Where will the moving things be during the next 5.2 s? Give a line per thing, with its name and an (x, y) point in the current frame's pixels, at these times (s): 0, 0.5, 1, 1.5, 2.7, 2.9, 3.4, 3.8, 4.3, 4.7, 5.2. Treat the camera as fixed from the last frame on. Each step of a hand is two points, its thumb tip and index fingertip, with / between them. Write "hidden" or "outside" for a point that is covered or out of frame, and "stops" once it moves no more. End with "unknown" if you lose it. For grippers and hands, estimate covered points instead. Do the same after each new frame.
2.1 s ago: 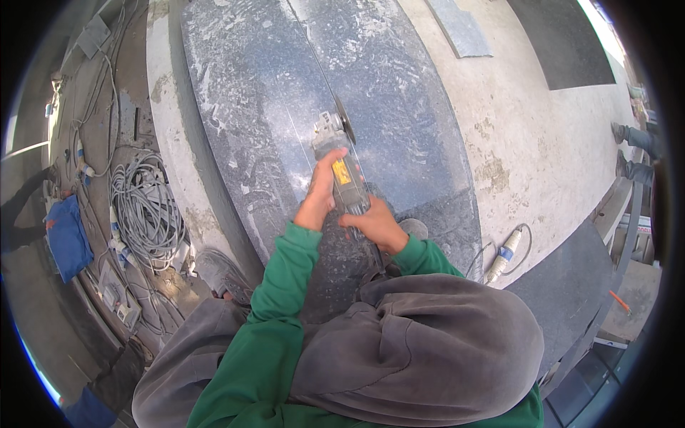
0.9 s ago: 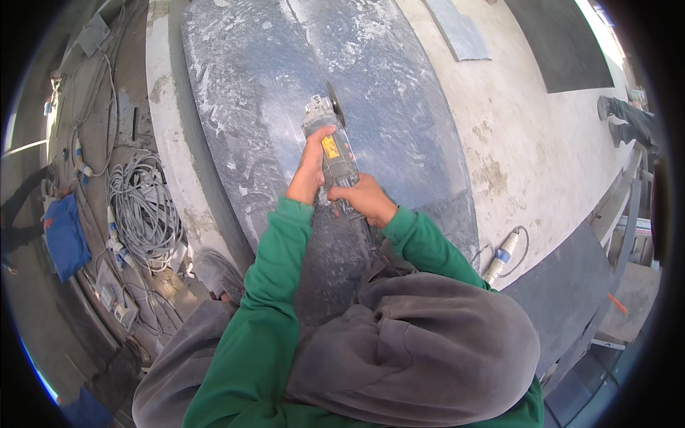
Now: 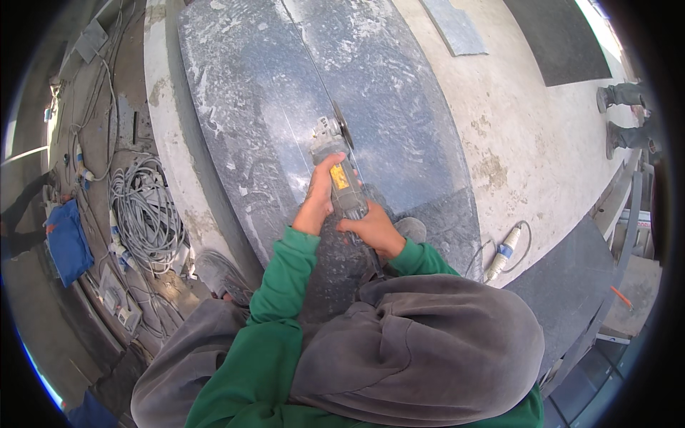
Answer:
grey corded angle grinder with yellow label: (340, 171) (334, 157) (333, 151) (331, 147) (333, 157) (336, 159) (334, 151) (341, 172) (345, 177) (334, 158) (331, 154)
left hand: (341, 153)/(346, 158) (335, 138)/(341, 146) (333, 133)/(339, 141) (330, 129)/(337, 138) (333, 140)/(341, 148) (336, 141)/(342, 149) (332, 133)/(339, 141) (341, 155)/(344, 160) (344, 159)/(349, 165) (333, 138)/(341, 148) (330, 135)/(339, 145)
right hand: (338, 225)/(339, 211) (336, 211)/(335, 199) (333, 204)/(333, 193) (331, 199)/(330, 189) (333, 212)/(331, 201) (337, 213)/(336, 201) (331, 204)/(331, 195) (341, 226)/(342, 211) (343, 231)/(342, 216) (335, 209)/(334, 198) (332, 207)/(332, 195)

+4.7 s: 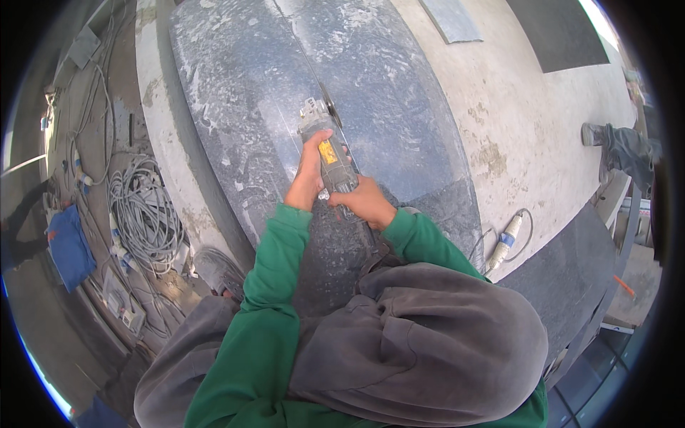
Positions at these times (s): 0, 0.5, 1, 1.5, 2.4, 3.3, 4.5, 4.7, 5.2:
grey corded angle grinder with yellow label: (330, 149) (326, 145) (339, 168) (340, 172) (331, 154) (341, 173) (337, 165) (341, 171) (341, 176)
left hand: (328, 129)/(336, 139) (325, 126)/(335, 136) (338, 149)/(344, 157) (339, 154)/(345, 160) (330, 136)/(339, 144) (340, 155)/(345, 161) (336, 146)/(343, 154) (340, 153)/(346, 161) (341, 158)/(346, 165)
right hand: (332, 201)/(330, 189) (329, 198)/(329, 187) (340, 221)/(340, 206) (341, 226)/(342, 210) (332, 207)/(332, 196) (342, 227)/(343, 211) (339, 219)/(339, 204) (342, 226)/(342, 209) (343, 230)/(344, 213)

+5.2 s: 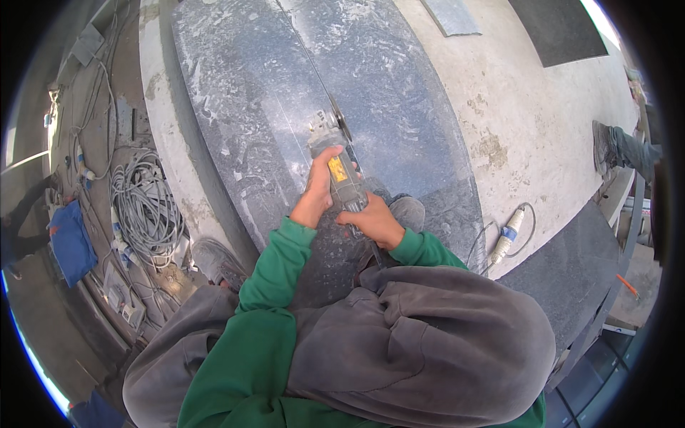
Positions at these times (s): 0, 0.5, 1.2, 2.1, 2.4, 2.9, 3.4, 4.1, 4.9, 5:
grey corded angle grinder with yellow label: (339, 165) (337, 158) (331, 145) (341, 167) (343, 170) (339, 157) (335, 150) (340, 158) (342, 171) (344, 172)
left hand: (339, 147)/(345, 154) (338, 140)/(344, 149) (329, 126)/(339, 135) (340, 149)/(346, 157) (343, 151)/(348, 157) (338, 139)/(345, 146) (333, 133)/(343, 140) (338, 140)/(346, 149) (341, 152)/(348, 162) (342, 153)/(350, 163)
right hand: (341, 219)/(342, 203) (339, 212)/(339, 198) (333, 198)/(332, 186) (341, 221)/(344, 204) (343, 223)/(343, 207) (340, 209)/(340, 197) (337, 202)/(336, 192) (340, 211)/(340, 199) (343, 225)/(344, 210) (344, 226)/(344, 211)

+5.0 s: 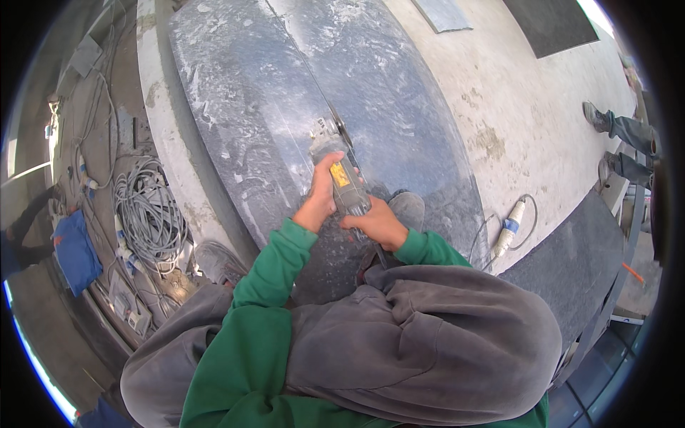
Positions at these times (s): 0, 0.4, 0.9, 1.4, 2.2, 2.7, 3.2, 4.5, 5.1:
grey corded angle grinder with yellow label: (341, 170) (330, 150) (331, 150) (340, 168) (330, 150) (333, 158) (331, 111) outside (163, 32)
left hand: (339, 151)/(347, 161) (328, 132)/(337, 141) (328, 132)/(339, 142) (339, 150)/(347, 160) (329, 134)/(339, 143) (331, 140)/(341, 148) (329, 95)/(342, 102) (112, 16)/outside (92, 36)/(139, 1)
right hand: (344, 223)/(344, 209) (333, 198)/(332, 188) (333, 202)/(333, 192) (343, 222)/(342, 209) (334, 202)/(335, 191) (339, 206)/(341, 196) (366, 163)/(361, 150) (395, 302)/(412, 303) (482, 201)/(491, 187)

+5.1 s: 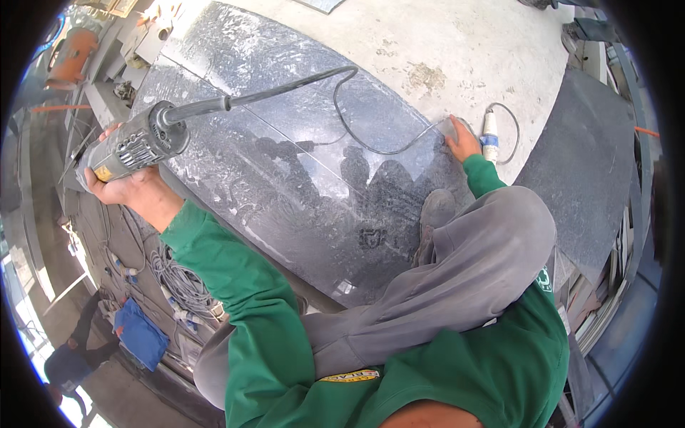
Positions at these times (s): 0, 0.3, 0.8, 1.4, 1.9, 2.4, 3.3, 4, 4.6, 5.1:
grey corded angle grinder with yellow label: (128, 150) (139, 153) (130, 200) (173, 237) (220, 244) (306, 181) (305, 169) (305, 170) (303, 165) (302, 164)
left hand: (87, 174)/(102, 140) (87, 184)/(105, 141) (91, 226)/(103, 185) (131, 257)/(138, 216) (174, 250)/(185, 209) (276, 171)/(292, 160) (297, 159)/(304, 157) (297, 159)/(304, 157) (295, 154)/(303, 152) (294, 153)/(302, 150)
right hand: (448, 134)/(450, 117) (557, 146)/(562, 161) (486, 318)/(487, 300) (520, 301)/(507, 306) (453, 145)/(453, 137) (339, 215)/(333, 161) (322, 207)/(320, 194) (323, 205)/(322, 193) (321, 201)/(320, 189) (321, 199)/(321, 188)

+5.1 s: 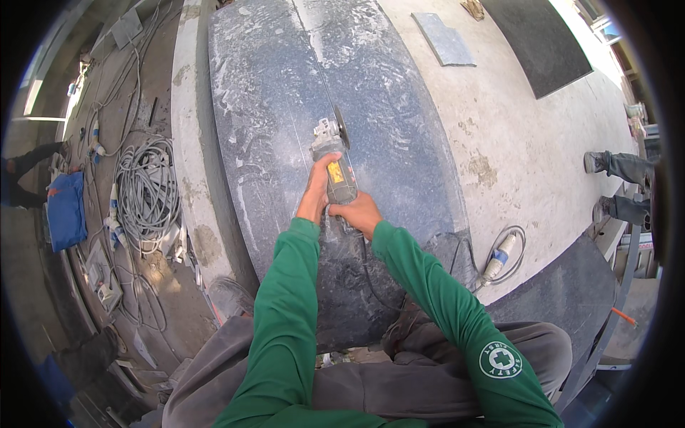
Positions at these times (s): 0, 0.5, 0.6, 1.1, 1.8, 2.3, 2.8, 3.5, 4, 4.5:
grey corded angle grinder with yellow label: (336, 168) (332, 150) (331, 159) (331, 152) (335, 165) (331, 155) (332, 156) (336, 169) (335, 166) (334, 160)
left hand: (337, 152)/(342, 156) (332, 135)/(340, 145) (333, 141)/(340, 151) (332, 133)/(339, 141) (335, 148)/(342, 155) (331, 138)/(339, 147) (333, 137)/(339, 146) (336, 150)/(343, 158) (335, 148)/(343, 157) (335, 142)/(342, 151)
right hand: (331, 211)/(335, 201) (323, 190)/(329, 188) (323, 199)/(330, 195) (322, 187)/(328, 187) (328, 207)/(335, 203) (324, 196)/(330, 193) (323, 193)/(328, 193) (329, 210)/(333, 205) (327, 207)/(333, 203) (325, 200)/(330, 197)

